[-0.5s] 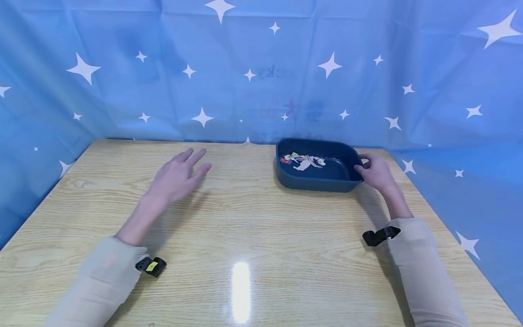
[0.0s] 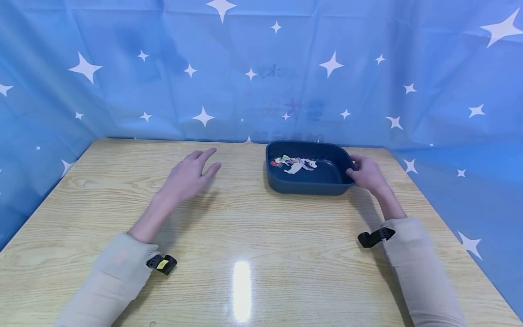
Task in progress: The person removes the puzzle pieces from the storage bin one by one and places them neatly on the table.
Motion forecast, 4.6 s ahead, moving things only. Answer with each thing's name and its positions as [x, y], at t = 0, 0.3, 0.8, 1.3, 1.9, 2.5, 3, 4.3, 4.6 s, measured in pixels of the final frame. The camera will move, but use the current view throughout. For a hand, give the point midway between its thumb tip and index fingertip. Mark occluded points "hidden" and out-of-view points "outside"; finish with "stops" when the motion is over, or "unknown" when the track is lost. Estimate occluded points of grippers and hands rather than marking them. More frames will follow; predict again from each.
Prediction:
dark blue storage bin: [311, 169] [306, 168] [292, 171] [288, 171] [279, 172] stops
large white and blue puzzle piece: [295, 167] [295, 167] [295, 167] [295, 167] [295, 167] [272, 168] [275, 164] [273, 144] [261, 139]
left hand: [223, 156] [232, 158] [255, 160] [273, 162] [278, 166] [274, 173] [274, 174] [274, 149] [262, 144]
right hand: [355, 162] [351, 163] [339, 165] [334, 166] [327, 167] stops

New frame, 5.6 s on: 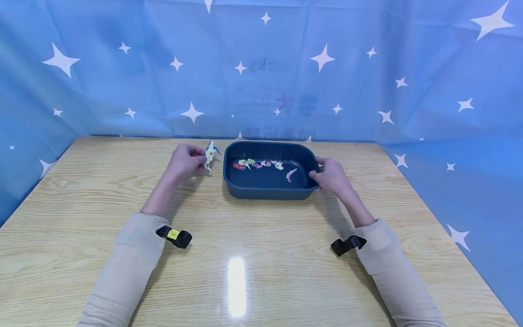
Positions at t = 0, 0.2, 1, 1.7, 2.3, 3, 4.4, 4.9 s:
small cream puzzle piece: [244, 163] [244, 163] [244, 163] [244, 163] [244, 163] hidden [260, 172] [262, 166]
left hand: [211, 157] [210, 160] [205, 161] [227, 148] [250, 153] [258, 153] [265, 173] [266, 165]

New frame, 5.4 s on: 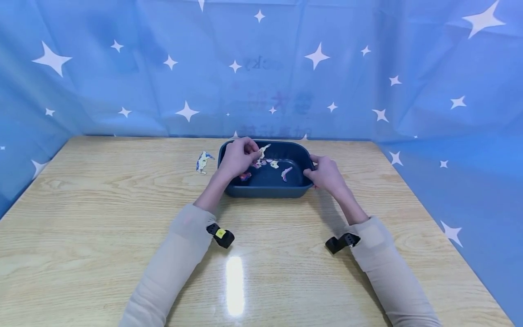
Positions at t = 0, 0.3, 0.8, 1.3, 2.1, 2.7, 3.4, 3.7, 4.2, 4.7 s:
small cream puzzle piece: [262, 152] [257, 148] [232, 145] [203, 154] [188, 164] stops
left hand: [266, 152] [261, 149] [235, 146] [206, 154] [190, 165] [190, 163] [216, 150] [235, 153] [259, 157] [259, 163]

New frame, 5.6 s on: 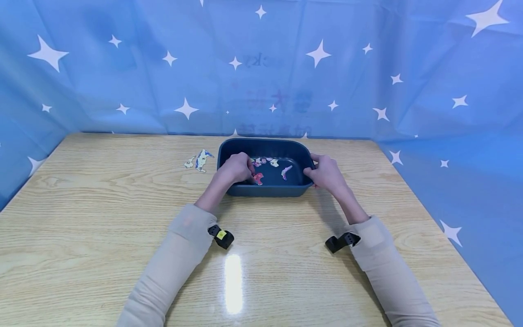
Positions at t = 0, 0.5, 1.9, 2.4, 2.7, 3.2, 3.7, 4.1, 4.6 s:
red puzzle piece: [257, 178] [258, 178] [247, 148] [210, 144] [193, 148] [179, 158] [177, 163] stops
left hand: [259, 176] [266, 178] [250, 147] [213, 143] [195, 147] [181, 156] stops

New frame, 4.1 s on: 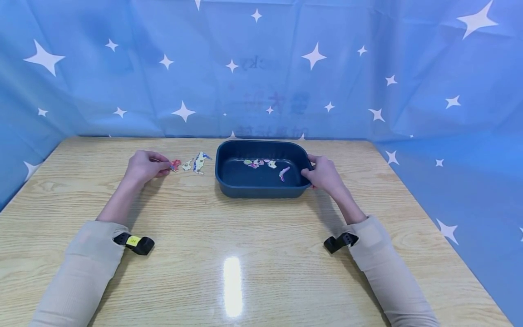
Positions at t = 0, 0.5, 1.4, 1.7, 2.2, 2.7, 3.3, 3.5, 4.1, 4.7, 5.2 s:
curved lilac puzzle piece: [283, 173] [283, 173] [283, 173] [283, 173] [283, 173] [283, 173] [283, 173] [282, 176] [287, 178] [287, 176] [285, 159]
left hand: [176, 164] [177, 161] [211, 145] [232, 145] [263, 152] [285, 158] [291, 161] [292, 166] [285, 172] [286, 175] [288, 162]

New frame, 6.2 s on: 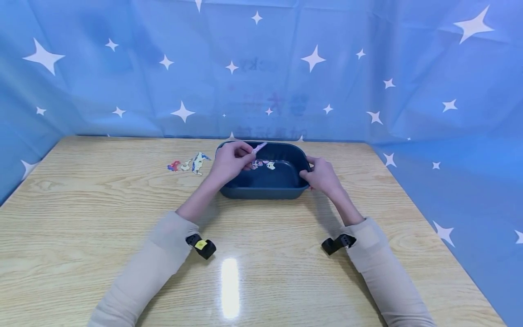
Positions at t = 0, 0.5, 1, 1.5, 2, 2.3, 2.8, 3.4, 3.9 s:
curved lilac puzzle piece: [259, 148] [223, 139] [185, 142] [168, 152] [161, 164] [162, 164] [162, 167] [162, 167] hidden
left hand: [261, 155] [226, 146] [189, 149] [171, 160] [164, 165] [164, 166] [161, 163] [185, 148] [220, 142]

